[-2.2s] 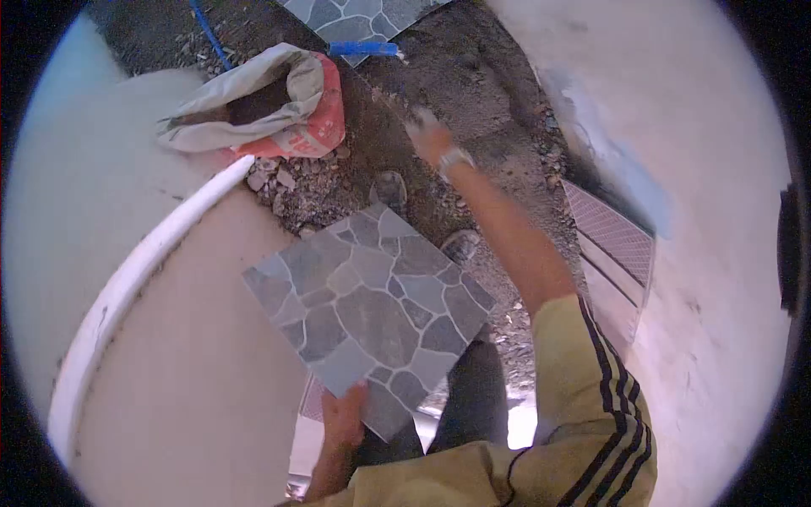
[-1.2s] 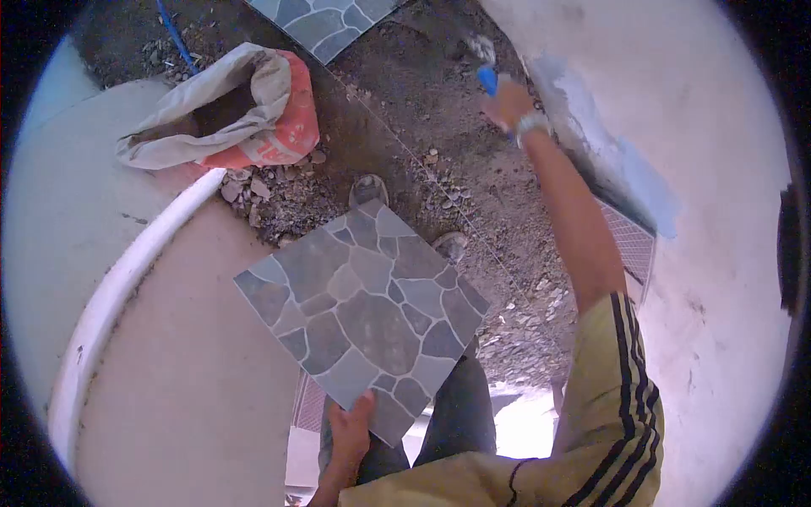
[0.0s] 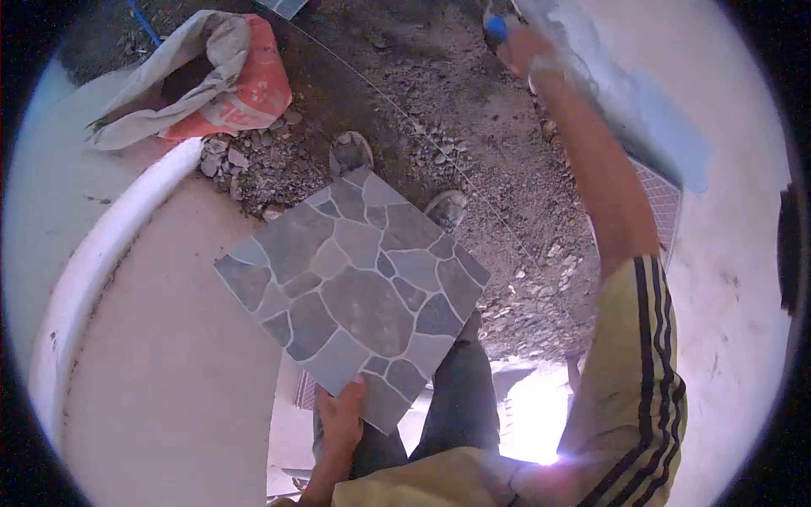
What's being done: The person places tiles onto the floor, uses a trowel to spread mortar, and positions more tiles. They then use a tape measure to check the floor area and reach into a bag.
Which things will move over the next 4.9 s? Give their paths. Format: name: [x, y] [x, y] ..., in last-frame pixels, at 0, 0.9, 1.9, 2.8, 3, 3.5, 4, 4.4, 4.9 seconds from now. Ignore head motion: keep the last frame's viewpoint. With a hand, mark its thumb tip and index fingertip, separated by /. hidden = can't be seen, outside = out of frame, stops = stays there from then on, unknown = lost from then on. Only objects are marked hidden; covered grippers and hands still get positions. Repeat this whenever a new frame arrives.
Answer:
grey stone-pattern floor tile: [355, 294] [369, 294] [327, 258] [329, 254] [337, 261] [359, 273] [378, 294] [384, 301] [371, 294]
blue-handled trowel: [495, 24] [534, 132] [447, 26] outside [475, 10] [452, 59] [495, 149] [447, 134] [426, 105]
left hand: [356, 381]/[348, 371] [364, 380]/[354, 368] [333, 368]/[325, 353] [325, 368]/[311, 353] [328, 369]/[318, 356] [344, 374]/[332, 361] [368, 377]/[356, 366] [375, 382]/[360, 366] [369, 379]/[357, 365]
right hand: [506, 51]/[509, 35] [541, 148]/[540, 133] [435, 38]/[450, 40] outside/[448, 10] [454, 17]/[458, 30] [437, 66]/[440, 79] [466, 138]/[466, 148] [428, 139]/[436, 143] [407, 115]/[415, 119]

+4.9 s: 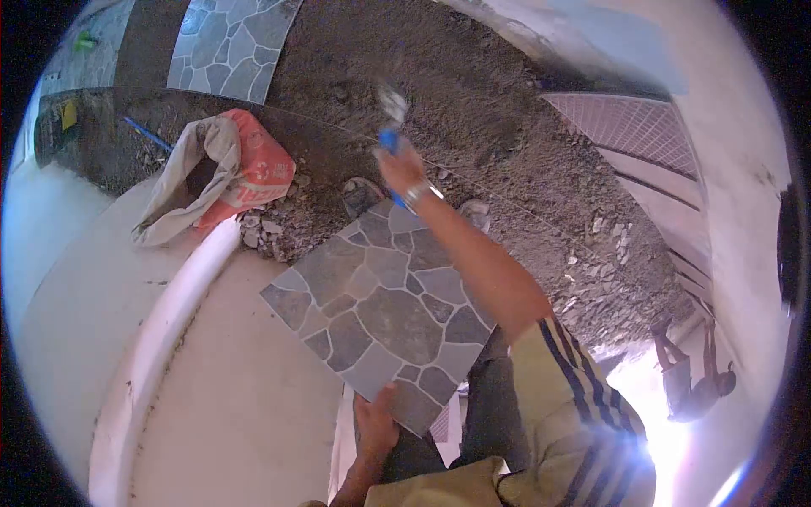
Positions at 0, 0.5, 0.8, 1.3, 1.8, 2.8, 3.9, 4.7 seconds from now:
grey stone-pattern floor tile: [384, 313] [374, 306] [381, 301] [380, 305] [358, 315] [339, 311] [353, 311] [379, 306]
blue-handled trowel: [389, 134] [462, 128] [454, 85] [513, 167] [424, 137] [340, 52] [365, 88] [457, 93]
left hand: [391, 389]/[383, 379] [384, 390]/[372, 377] [376, 381]/[368, 373] [381, 392]/[374, 379] [369, 384]/[373, 377] [347, 386]/[355, 381] [363, 390]/[367, 382] [380, 384]/[368, 377]
right hand: [376, 150]/[389, 150] [430, 126]/[440, 129] [435, 91]/[443, 102] [492, 167]/[498, 171] [427, 146]/[438, 136] [343, 72]/[354, 57] [387, 90]/[374, 80] [477, 98]/[464, 85]

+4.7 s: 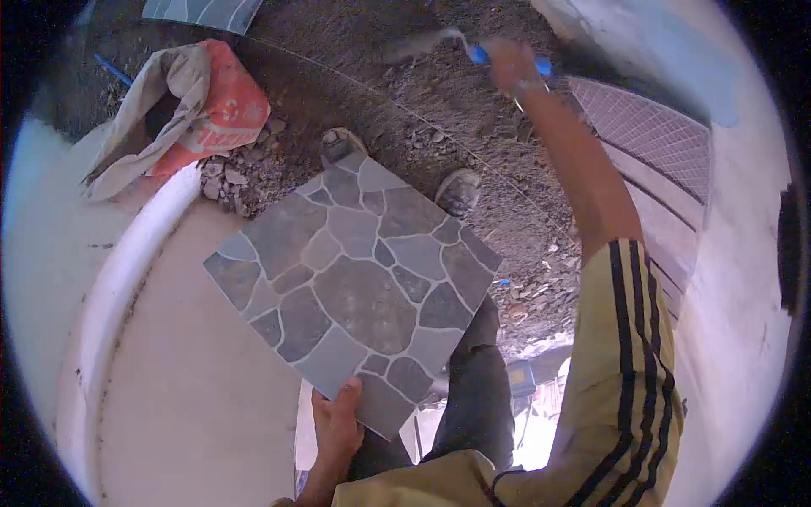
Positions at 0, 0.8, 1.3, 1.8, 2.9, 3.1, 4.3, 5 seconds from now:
grey stone-pattern floor tile: [355, 288] [370, 291] [375, 286] [383, 285] [375, 287] [379, 289] [349, 271] [283, 248]
blue-handled trowel: [475, 52] [519, 90] [532, 131] [559, 145] [458, 166] [496, 195] [454, 15] outside
left hand: [353, 384]/[337, 370] [365, 379]/[354, 368] [366, 378]/[357, 367] [369, 376]/[360, 364] [365, 378]/[349, 361] [363, 376]/[351, 361] [352, 382]/[343, 368] [292, 366]/[285, 351]
right hand: [497, 62]/[486, 44] [532, 99]/[519, 78] [550, 142]/[540, 119] [568, 159]/[568, 138] [451, 182]/[460, 175] [476, 194]/[481, 194] [431, 17]/[435, 25] outside

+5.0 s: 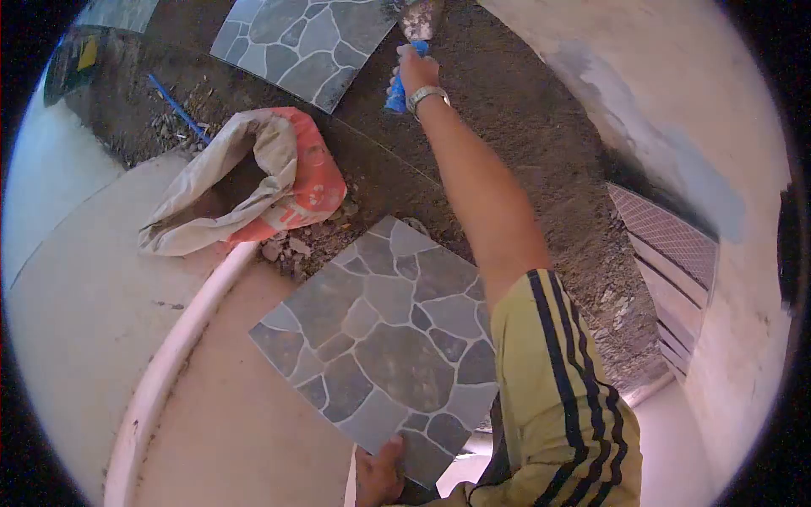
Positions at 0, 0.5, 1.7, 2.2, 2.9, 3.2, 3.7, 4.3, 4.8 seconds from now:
grey stone-pattern floor tile: [387, 345] [448, 362] [487, 165] [467, 111] [458, 101] [453, 107] [452, 107] [452, 97] [453, 96]
blue-handled trowel: [418, 46] [502, 118] [477, 352] [456, 335] [454, 388] [446, 384] [450, 384] [445, 332] [520, 335]
left hand: [399, 440]/[383, 426] [407, 446]/[397, 435] [520, 279]/[496, 251] [509, 203]/[489, 183] [482, 185]/[468, 168] [470, 188]/[458, 173] [453, 192]/[437, 184] [438, 193]/[427, 184] [486, 365]/[480, 350]
right hand: [403, 48]/[403, 64] [494, 134]/[500, 138] [462, 361]/[461, 364] [431, 353]/[432, 341] [424, 363]/[422, 342] [417, 360]/[420, 341] [423, 354]/[424, 340] [432, 347]/[435, 340] [497, 352]/[501, 344]

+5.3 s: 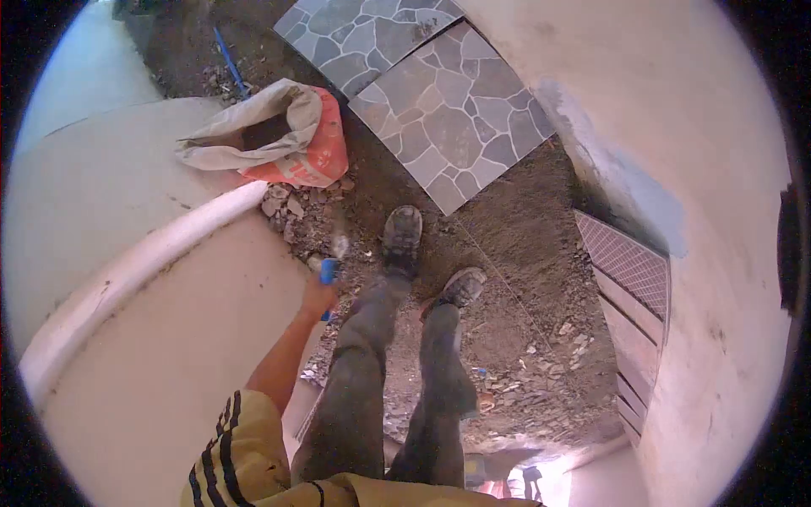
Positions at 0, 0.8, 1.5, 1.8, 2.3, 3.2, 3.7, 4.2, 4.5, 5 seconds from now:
grey stone-pattern floor tile: [454, 112] [454, 112] [454, 111] [455, 112] [416, 148] [417, 119] [451, 117] [453, 111] stops
blue-handled trowel: [329, 267] [349, 269] stops
left hand: [337, 286]/[334, 283] [370, 191]/[361, 179] [414, 159]/[410, 152] [414, 160]/[411, 148] [346, 180]/[355, 165] [363, 176]/[359, 155] [392, 151]/[394, 135] [395, 147]/[395, 131] [396, 146]/[397, 132] [401, 142]/[403, 135]
right hand: [460, 442]/[466, 424] [532, 153]/[532, 153] [526, 149]/[525, 149] [524, 151]/[524, 151] [537, 154]/[517, 157] [489, 181]/[488, 172] [509, 177]/[513, 169] [510, 165]/[512, 160] stops

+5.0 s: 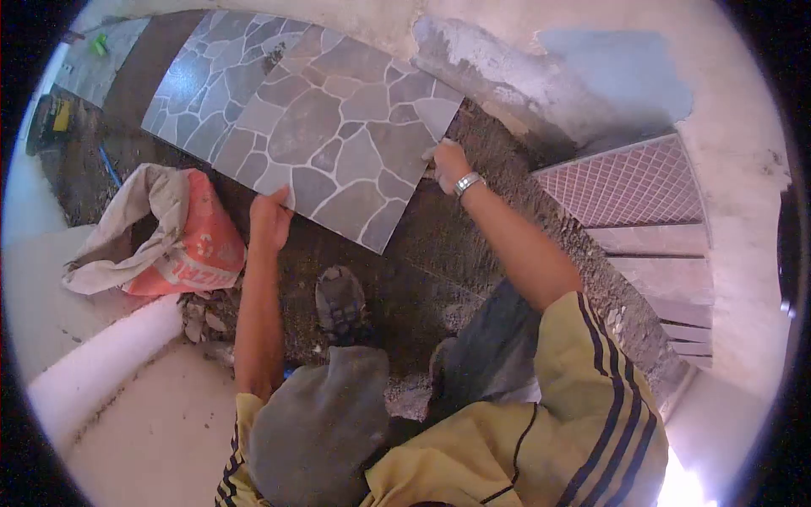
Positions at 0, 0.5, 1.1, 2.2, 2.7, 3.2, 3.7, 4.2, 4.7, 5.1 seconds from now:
grey stone-pattern floor tile: [340, 129] [331, 130] [333, 141] [332, 130] [332, 129] [337, 129] [346, 141] [332, 151] [340, 130] [333, 132]
left hand: [284, 187]/[285, 178] [286, 191]/[288, 187] [287, 190]/[291, 185] [246, 108]/[243, 95] [249, 99]/[252, 84] [238, 185]/[223, 178] [258, 195]/[255, 190] [260, 189]/[261, 187] stops

